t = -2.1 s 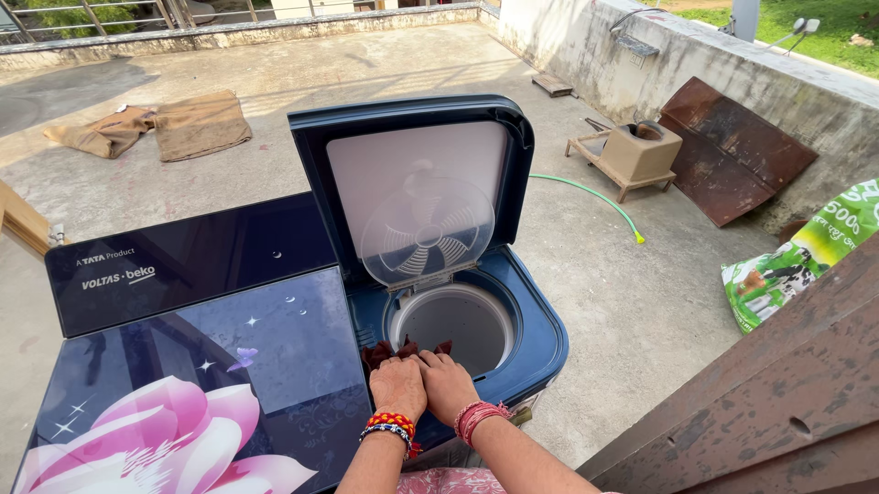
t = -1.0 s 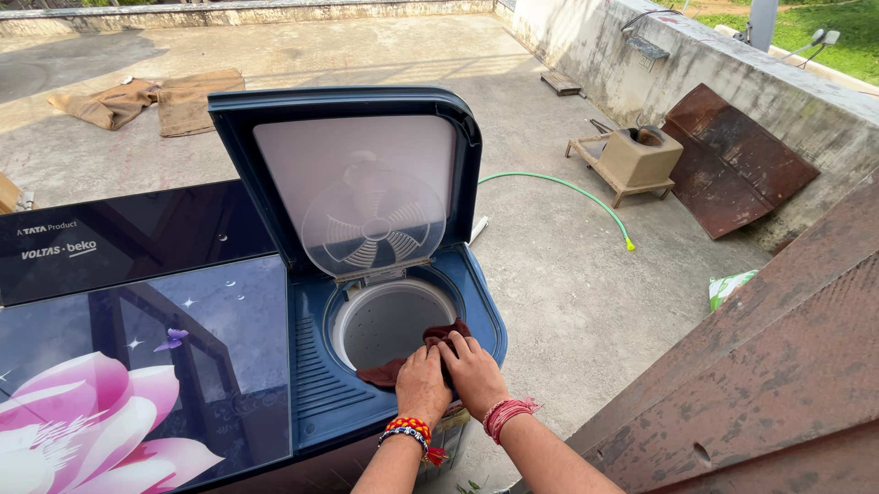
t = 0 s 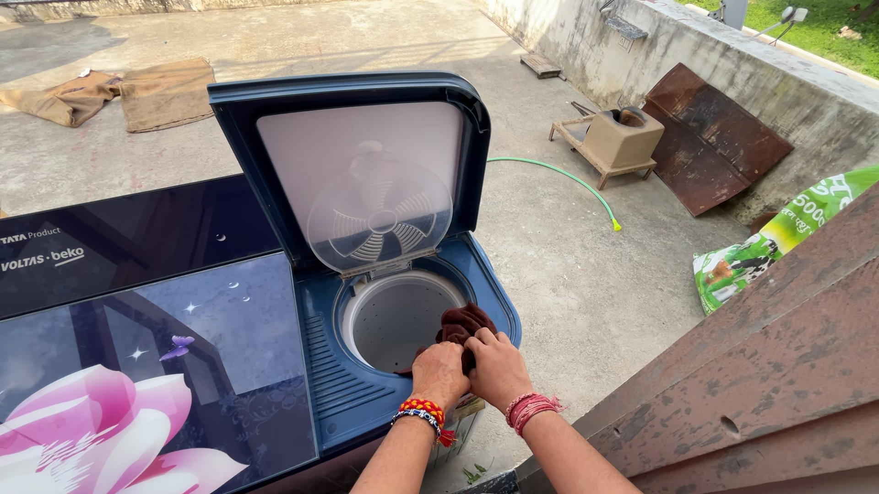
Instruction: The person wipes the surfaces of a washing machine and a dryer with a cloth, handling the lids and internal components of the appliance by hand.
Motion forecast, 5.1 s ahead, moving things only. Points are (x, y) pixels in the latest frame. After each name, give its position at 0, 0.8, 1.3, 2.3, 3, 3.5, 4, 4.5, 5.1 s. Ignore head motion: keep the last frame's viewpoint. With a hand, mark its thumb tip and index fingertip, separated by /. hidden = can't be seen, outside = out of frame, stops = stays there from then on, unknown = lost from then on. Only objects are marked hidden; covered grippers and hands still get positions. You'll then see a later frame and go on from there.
dark maroon cloth: (463, 329) (379, 359) (345, 351) (331, 316) (356, 314) (379, 359) (417, 381) (445, 361) (444, 366)
left hand: (467, 375)/(460, 363) (386, 381)/(388, 373) (356, 381)/(359, 374) (352, 345)/(356, 339) (344, 316)/(349, 290) (365, 345)/(362, 331) (422, 376)/(417, 367) (451, 347)/(440, 342) (425, 366)/(431, 365)
right hand: (474, 370)/(468, 348) (393, 398)/(398, 368) (364, 389)/(362, 360) (356, 353)/(366, 333) (349, 322)/(354, 297) (369, 352)/(367, 350) (431, 369)/(426, 365) (443, 325)/(439, 311) (451, 346)/(449, 339)

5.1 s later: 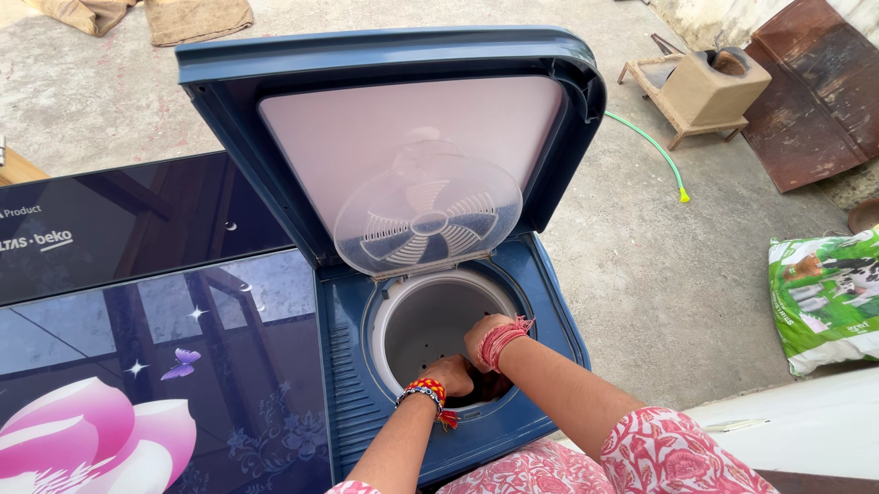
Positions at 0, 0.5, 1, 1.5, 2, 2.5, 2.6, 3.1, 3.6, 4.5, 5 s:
dark maroon cloth: (485, 384) (432, 383) (422, 300) (414, 307) (422, 312) (435, 387) (448, 389) (478, 334) (451, 315) (425, 371) (450, 305)
left hand: (463, 383)/(468, 377) (415, 341)/(416, 337) (408, 310)/(415, 283) (399, 333)/(402, 291) (406, 330)/(399, 293) (409, 333)/(399, 322) (409, 337)/(395, 339) (409, 348)/(382, 358) (409, 345)/(383, 357) (414, 336)/(390, 354) (416, 332)/(392, 335)
right hand: (495, 364)/(493, 351) (414, 383)/(407, 367) (401, 311)/(399, 306) (416, 290)/(417, 286) (406, 317)/(406, 304) (448, 393)/(436, 382) (472, 389)/(449, 376) (469, 313)/(471, 307) (488, 315)/(491, 304) (407, 350)/(402, 360) (463, 289)/(453, 281)

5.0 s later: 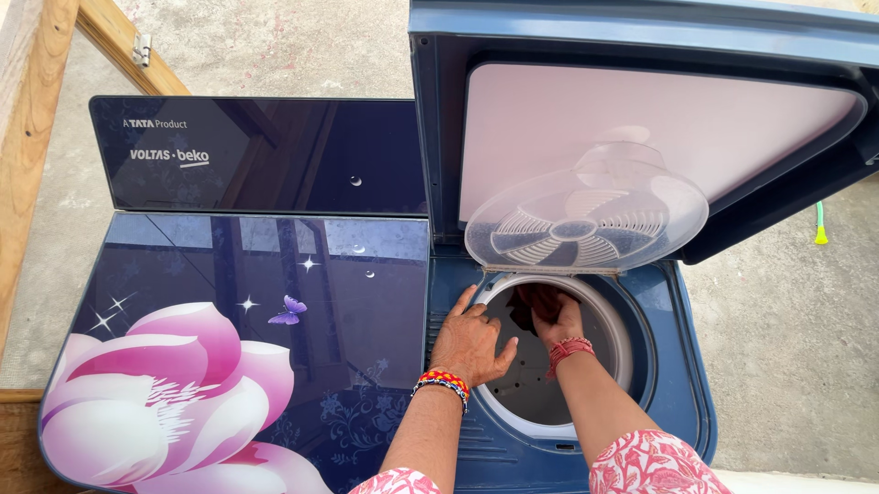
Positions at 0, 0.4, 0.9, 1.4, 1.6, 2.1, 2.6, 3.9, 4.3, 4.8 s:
dark maroon cloth: (536, 305) (503, 384) (538, 398) (522, 333) (534, 375) (503, 352) (511, 407) (525, 388) (505, 323) (537, 368)
right hand: (555, 292)/(545, 280) (489, 369)/(485, 363) (555, 391)/(551, 378) (541, 357)/(531, 342) (551, 387)/(550, 375) (508, 358)/(509, 339) (495, 398)/(495, 403) (551, 391)/(557, 381) (532, 334)/(529, 328) (539, 400)/(537, 397)

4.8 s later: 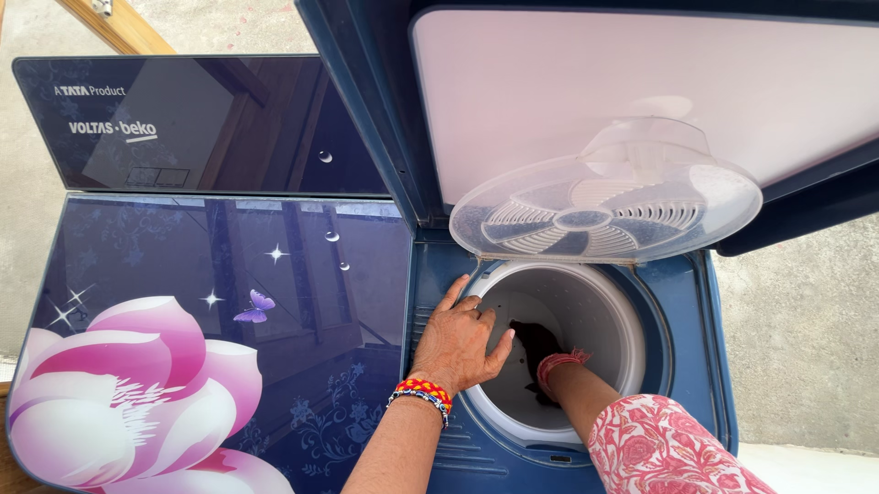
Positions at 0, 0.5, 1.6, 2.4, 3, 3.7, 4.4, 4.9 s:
dark maroon cloth: (537, 349) (501, 309) (495, 384) (505, 308) (520, 403) (513, 286) (520, 398) (556, 330)
left hand: (512, 332)/(482, 318) (511, 330)/(481, 316) (511, 331)/(484, 314) (512, 331)/(482, 318) (509, 332)/(480, 319) (507, 332)/(487, 307) (510, 332)/(498, 293) (512, 330)/(501, 294)
right hand: (537, 382)/(535, 378) (501, 324)/(499, 304) (482, 388)/(471, 383) (537, 332)/(535, 320) (505, 404)/(497, 405) (519, 277)/(517, 266) (558, 419)/(539, 416) (556, 395)/(559, 384)

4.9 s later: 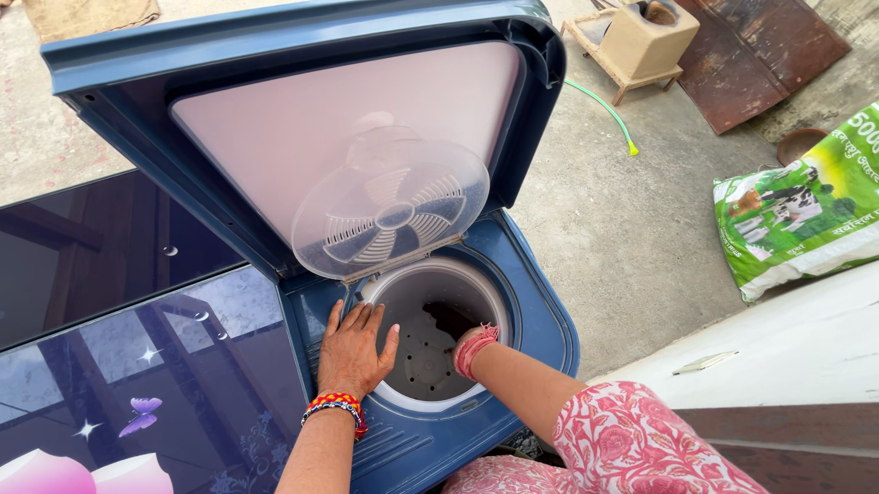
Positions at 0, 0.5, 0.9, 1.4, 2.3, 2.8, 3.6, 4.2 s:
dark maroon cloth: (450, 321) (416, 370) (400, 333) (401, 337) (379, 420) (403, 417) (531, 310) (476, 251)
left hand: (394, 327)/(378, 305) (382, 328)/(381, 306) (398, 365)/(378, 307) (341, 323)/(363, 304) (367, 459)/(367, 432) (417, 444)/(406, 418) (530, 358)/(520, 321) (498, 286)/(467, 250)
right hand: (472, 373)/(473, 364) (432, 362)/(404, 352) (416, 322)/(377, 304) (477, 335)/(449, 297) outside/(367, 457) (436, 471)/(421, 439) (558, 344)/(539, 320) (500, 279)/(481, 247)

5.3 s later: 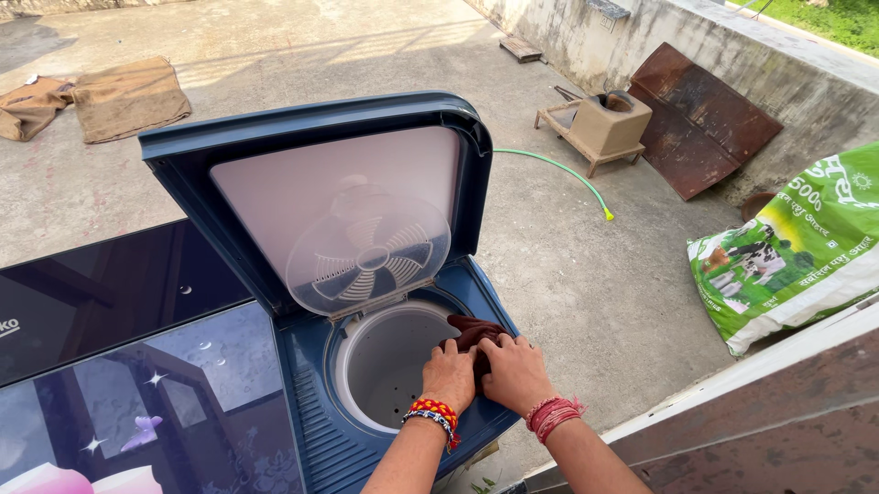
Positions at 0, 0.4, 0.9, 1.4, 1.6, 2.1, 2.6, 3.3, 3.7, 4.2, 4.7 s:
dark maroon cloth: (475, 335) (467, 377) (389, 434) (349, 422) (334, 408) (311, 337) (306, 323) (326, 389) (338, 416) (419, 416) (474, 366)
left hand: (466, 374)/(473, 348) (463, 416)/(460, 398) (375, 461)/(374, 448) (343, 447)/(336, 448) (327, 429)/(324, 423) (298, 372)/(296, 351) (301, 347)/(303, 336) (342, 419)/(342, 419) (358, 456)/(359, 453) (428, 452)/(428, 454) (495, 413)/(486, 398)
right hand: (490, 377)/(484, 347) (481, 423)/(475, 390) outside/(382, 459) (356, 463)/(350, 441) (345, 455)/(335, 419) (319, 370)/(310, 344) (324, 347)/(318, 332) (347, 435)/(350, 408) (377, 465)/(371, 451) (454, 449)/(432, 435) (507, 392)/(490, 373)

